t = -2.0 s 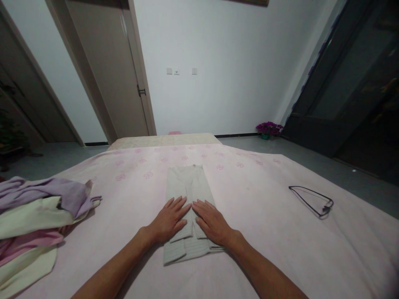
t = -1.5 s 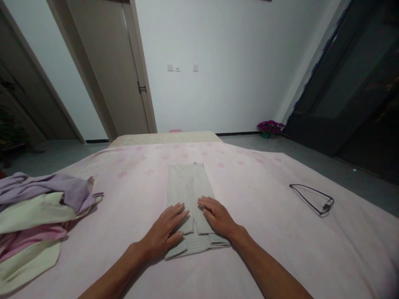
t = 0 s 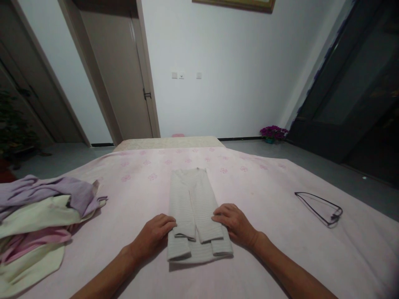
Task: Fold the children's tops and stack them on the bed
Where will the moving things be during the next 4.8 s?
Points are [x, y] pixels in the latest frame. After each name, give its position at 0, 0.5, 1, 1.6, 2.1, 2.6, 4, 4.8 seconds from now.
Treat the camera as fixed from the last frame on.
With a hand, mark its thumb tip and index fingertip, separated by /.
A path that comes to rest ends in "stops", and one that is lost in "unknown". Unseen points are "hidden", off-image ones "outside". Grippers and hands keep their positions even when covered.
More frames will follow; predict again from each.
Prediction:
light grey ribbed top: [195, 216] [192, 209] [191, 205] [190, 203] [190, 203] [189, 205] [188, 202] [185, 203]
left hand: [172, 233]/[179, 230] [174, 219]/[176, 222] unknown
right hand: [220, 228]/[212, 222] [215, 215]/[210, 217] [213, 198]/[210, 200] [199, 209]/[196, 194] [213, 210]/[211, 195] [222, 226]/[205, 210] [211, 197]/[210, 199] [202, 194]/[204, 184]

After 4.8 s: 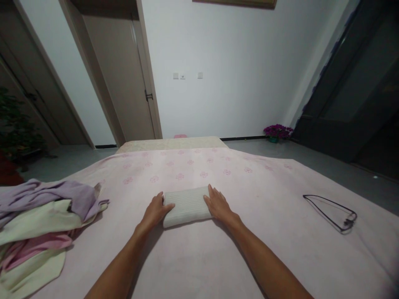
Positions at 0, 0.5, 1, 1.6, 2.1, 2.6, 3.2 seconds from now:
light grey ribbed top: [188, 207] [191, 204] [194, 212] stops
left hand: [173, 203]/[165, 192] [175, 203]/[173, 199] [165, 219]/[173, 217] [170, 210]/[164, 222] [171, 219]/[165, 220] [179, 210]/[181, 196] [176, 232]/[184, 223]
right hand: [205, 196]/[207, 186] [212, 197]/[212, 196] [227, 212]/[221, 209] [215, 200]/[218, 205] [214, 208]/[217, 207] [208, 197]/[205, 187] [199, 238]/[194, 210]

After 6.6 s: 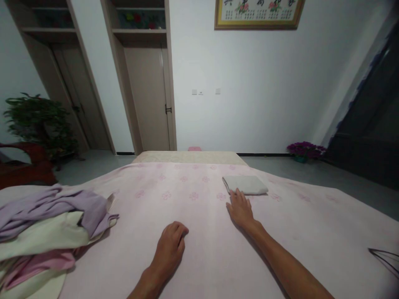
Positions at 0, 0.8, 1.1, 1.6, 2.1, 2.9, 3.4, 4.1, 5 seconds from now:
lilac long-sleeved top: [65, 205] [7, 226] [33, 215] [74, 186] [194, 241] [188, 238] [191, 239] [174, 238] [172, 240]
left hand: [179, 239]/[188, 236] [62, 208]/[62, 197] [54, 203]/[51, 200] [65, 173]/[73, 167] [171, 241]/[173, 226] [143, 228]/[140, 222] [150, 236]/[151, 226] [107, 228]/[108, 223] [183, 271]/[185, 246]
right hand: [230, 203]/[231, 193] [215, 231]/[214, 217] [216, 231]/[215, 218] [216, 231]/[215, 219] [226, 223]/[220, 222] [234, 220]/[231, 222] [229, 224]/[225, 227] [229, 247]/[223, 249] [204, 242]/[201, 253]

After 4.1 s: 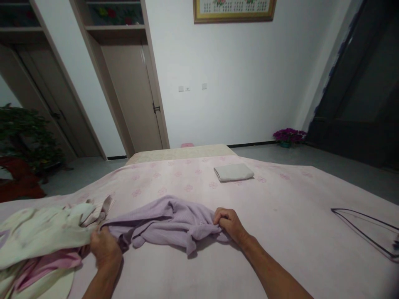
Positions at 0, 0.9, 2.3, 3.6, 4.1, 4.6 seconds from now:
lilac long-sleeved top: [171, 223] [169, 222] [190, 232] [187, 236] [195, 202] [192, 239]
left hand: [108, 225]/[109, 220] [182, 248]/[183, 228] [172, 224]/[181, 213] [157, 180]/[157, 179] unknown
right hand: [221, 224]/[216, 226] [197, 221]/[196, 231] [222, 173]/[218, 174] [199, 221]/[197, 222] [253, 166]/[251, 171] [229, 167]/[233, 173]

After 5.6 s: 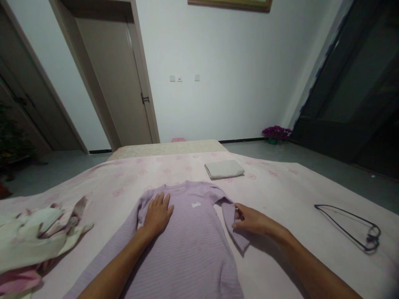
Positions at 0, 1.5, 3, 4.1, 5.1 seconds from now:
pile of cream and pink tops: [32, 243] [32, 243] [32, 243] [32, 243] outside
left hand: [171, 206]/[169, 196] [168, 208]/[168, 198] [177, 246]/[179, 225] [172, 243]/[176, 227] [52, 229]/[59, 228]
right hand: [236, 225]/[230, 213] [241, 209]/[238, 200] [204, 197]/[206, 189] [198, 204]/[201, 192] [191, 215]/[192, 202]

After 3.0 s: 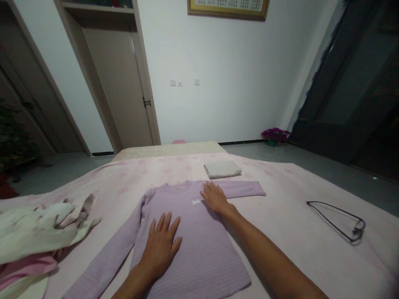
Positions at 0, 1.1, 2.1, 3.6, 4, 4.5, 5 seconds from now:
lilac long-sleeved top: [189, 238] [189, 238] [189, 238] [177, 237] stops
pile of cream and pink tops: [37, 237] [37, 237] outside stops
left hand: [178, 237]/[180, 219] [173, 233]/[177, 220] [65, 221]/[70, 222] [73, 219]/[72, 216] [98, 223]/[102, 219] [97, 230]/[102, 229] [135, 217]/[136, 205]
right hand: [203, 194]/[205, 186] [197, 200]/[200, 189] [190, 210]/[191, 198] stops

